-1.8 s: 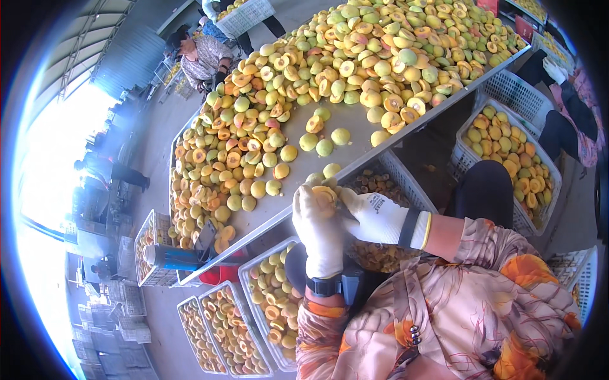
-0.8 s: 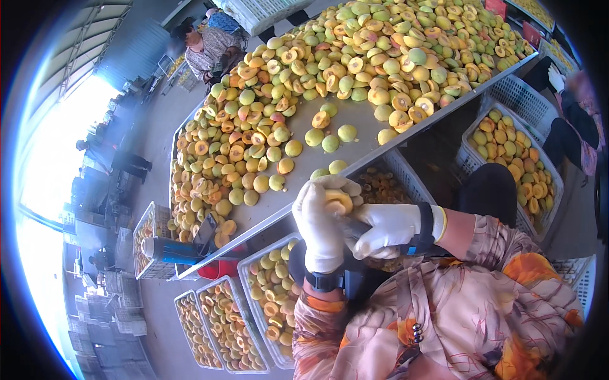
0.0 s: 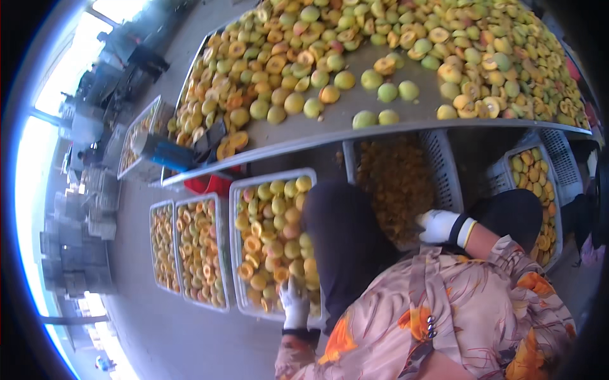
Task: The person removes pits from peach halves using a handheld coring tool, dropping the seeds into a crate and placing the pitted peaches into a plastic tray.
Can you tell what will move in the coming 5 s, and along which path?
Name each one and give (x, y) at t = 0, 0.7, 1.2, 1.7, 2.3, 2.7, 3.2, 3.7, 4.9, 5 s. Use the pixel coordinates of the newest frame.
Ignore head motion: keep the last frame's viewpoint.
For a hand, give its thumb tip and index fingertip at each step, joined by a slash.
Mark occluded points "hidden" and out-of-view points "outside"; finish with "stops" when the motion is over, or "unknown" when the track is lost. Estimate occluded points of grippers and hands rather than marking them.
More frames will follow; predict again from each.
metal coring tool: (417, 225) (405, 214) (442, 133) (454, 77) (434, 85) (417, 86) (404, 72) (419, 124) (401, 181) (392, 186)
yellow peach half: hidden hidden hidden hidden hidden hidden hidden hidden (311, 246) (317, 232)
left hand: (301, 284)/(289, 273) (301, 272)/(285, 263) (331, 123)/(316, 90) (389, 92)/(381, 57) (373, 79)/(367, 62) (362, 70)/(361, 43) (333, 64)/(333, 55) (354, 141)/(340, 130) (316, 235)/(312, 242) (319, 221)/(317, 224)
right hand: (423, 234)/(421, 224) (422, 224)/(420, 216) (448, 148)/(446, 133) (453, 92)/(448, 75) (438, 95)/(433, 79) (428, 89)/(413, 71) (408, 74)/(394, 57) (418, 131)/(407, 121) (394, 194)/(398, 194) (385, 196)/(391, 193)

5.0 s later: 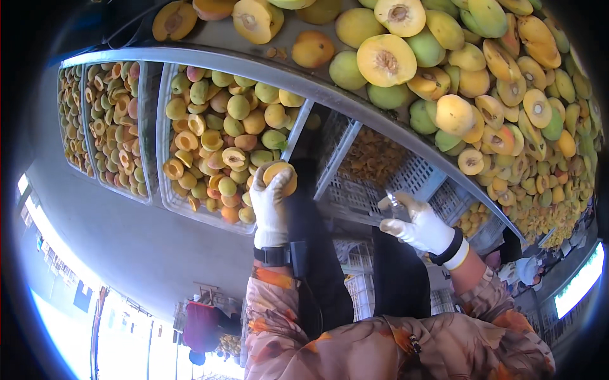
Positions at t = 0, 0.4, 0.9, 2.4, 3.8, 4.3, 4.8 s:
metal coring tool: (396, 207) (384, 216) (432, 251) (409, 224) (402, 201) (417, 188) (384, 265)
yellow peach half: (280, 178) (384, 194) (456, 239) (282, 222) (410, 181) (420, 184) (366, 272)
left hand: (288, 168)/(282, 160) (362, 185)/(378, 164) (460, 224)/(456, 210) (275, 218)/(271, 209) (419, 178)/(423, 155) (436, 181)/(439, 162) (379, 281)/(393, 256)
right hand: (384, 222)/(387, 202) (382, 236)/(393, 216) (422, 268)/(432, 243) (390, 236)/(393, 231) (397, 207)/(409, 184) (399, 207)/(416, 189) (372, 272)/(388, 267)

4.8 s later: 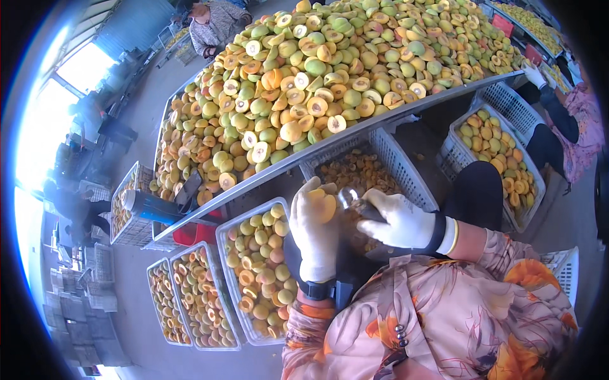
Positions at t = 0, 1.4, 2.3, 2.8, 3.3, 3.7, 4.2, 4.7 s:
metal coring tool: (358, 204) (355, 230) (352, 246) (367, 233) (386, 204) (392, 216) (392, 219) (388, 223)
yellow peach half: (320, 205) (338, 219) (334, 226) (354, 212) (255, 282) hidden hidden hidden
left hand: (313, 191)/(319, 181) (307, 215)/(325, 197) (308, 211)/(328, 199) (330, 191)/(356, 185) (258, 275)/(260, 274) (276, 283)/(261, 279) (309, 279)/(289, 269) (280, 260)/(260, 254)
right hand: (364, 221)/(371, 205) (359, 242)/(362, 226) (366, 272)/(369, 264) (386, 263)/(387, 258) (387, 218)/(394, 213) (394, 226)/(390, 212) (390, 229)/(386, 213) (389, 231)/(389, 219)

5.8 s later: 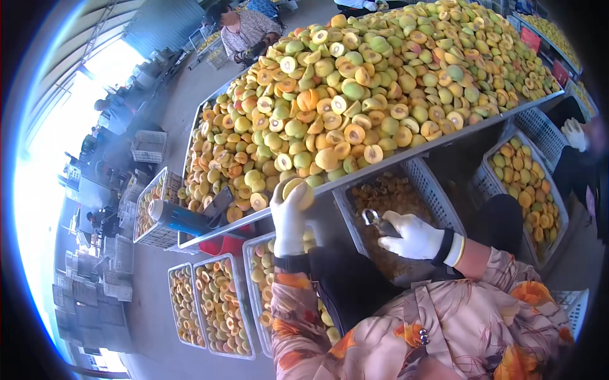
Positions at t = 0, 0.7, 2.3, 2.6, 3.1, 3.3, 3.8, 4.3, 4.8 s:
metal coring tool: (380, 223) (366, 274) (400, 239) (405, 233) (366, 222) (372, 238) (373, 267) (370, 267) (370, 279)
pale yellow peach half: (298, 193) (348, 262) hidden hidden hidden hidden hidden hidden hidden
orange-yellow peach half: (326, 159) (326, 159) (326, 159) (329, 158) (346, 213) (354, 230) (354, 251) (353, 255) (358, 260)
left hand: (302, 183)/(293, 177) (326, 252)/(338, 234) (304, 206)/(291, 193) (339, 166)/(324, 143) (333, 207)/(342, 187) (334, 224)/(342, 200) (329, 245)/(340, 226) (334, 247)/(344, 236) (332, 250)/(357, 231)
right hand: (385, 241)/(391, 229) (364, 284)/(365, 268) (406, 249)/(410, 238) (407, 242)/(413, 231) (370, 237)/(380, 224) (374, 252)/(384, 239) (373, 279)/(375, 265) (378, 275)/(381, 263) (372, 302)/(363, 289)

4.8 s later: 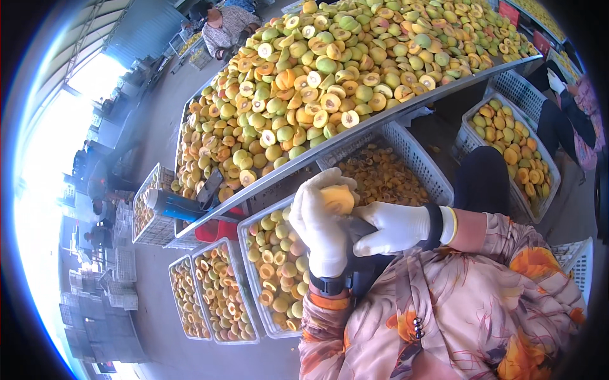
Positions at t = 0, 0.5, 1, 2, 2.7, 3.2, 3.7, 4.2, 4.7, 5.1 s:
metal coring tool: (354, 225) (393, 213) (408, 216) (355, 185) (341, 200) (347, 214) (354, 213) (386, 219) (386, 212) (388, 210)
orange-yellow peach half: (337, 199) (271, 261) (267, 298) hidden hidden hidden hidden hidden hidden hidden
yellow peach half: hidden hidden hidden (280, 158) (320, 190) (325, 200) (336, 190) (265, 301) hidden hidden
left hand: (307, 184)/(332, 171) (256, 250)/(267, 246) (300, 297)/(283, 295) (279, 153)/(280, 144) (302, 180)/(315, 162) (301, 188)/(317, 174) (303, 172)/(339, 166) (297, 295)/(274, 296) (252, 210)/(251, 213) (286, 125)/(273, 122)
right hand: (359, 247)/(350, 237) (402, 216)/(402, 209) (411, 222)/(411, 213) (362, 197)/(364, 185) (347, 214)/(347, 196) (343, 227)/(340, 206) (378, 239)/(381, 236) (395, 226)/(396, 216) (392, 219)/(396, 212) (393, 217)/(391, 202)

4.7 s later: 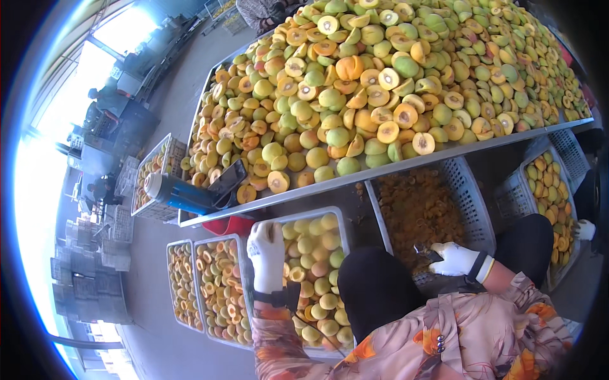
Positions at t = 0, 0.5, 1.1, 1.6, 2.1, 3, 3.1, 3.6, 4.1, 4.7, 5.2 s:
metal coring tool: (427, 254) (431, 253) (409, 238) (416, 283) (414, 299) (419, 288) (421, 284) (440, 298) (459, 295) (452, 257) (458, 229)
yellow peach half: hidden (324, 127) (398, 223) (406, 275) (402, 288) (405, 284) (410, 284) (441, 290) (461, 272) (272, 312) hidden
left hand: (278, 225)/(275, 226) (336, 125)/(319, 116) (383, 242)/(385, 198) (388, 278)/(398, 239) (384, 286)/(396, 253) (390, 277)/(398, 255) (397, 278)/(405, 260) (431, 284)/(440, 260) (456, 255)/(465, 248) (299, 303)/(276, 301) (333, 174)/(327, 171)
right hand: (433, 264)/(437, 255) (435, 263)/(434, 244) (410, 257)/(415, 233) (413, 295)/(420, 277) (408, 313)/(406, 300) (422, 298)/(422, 279) (426, 294)/(430, 277) (430, 325)/(429, 308) (468, 314)/(466, 308) (450, 273)/(455, 268) (449, 245)/(453, 240)

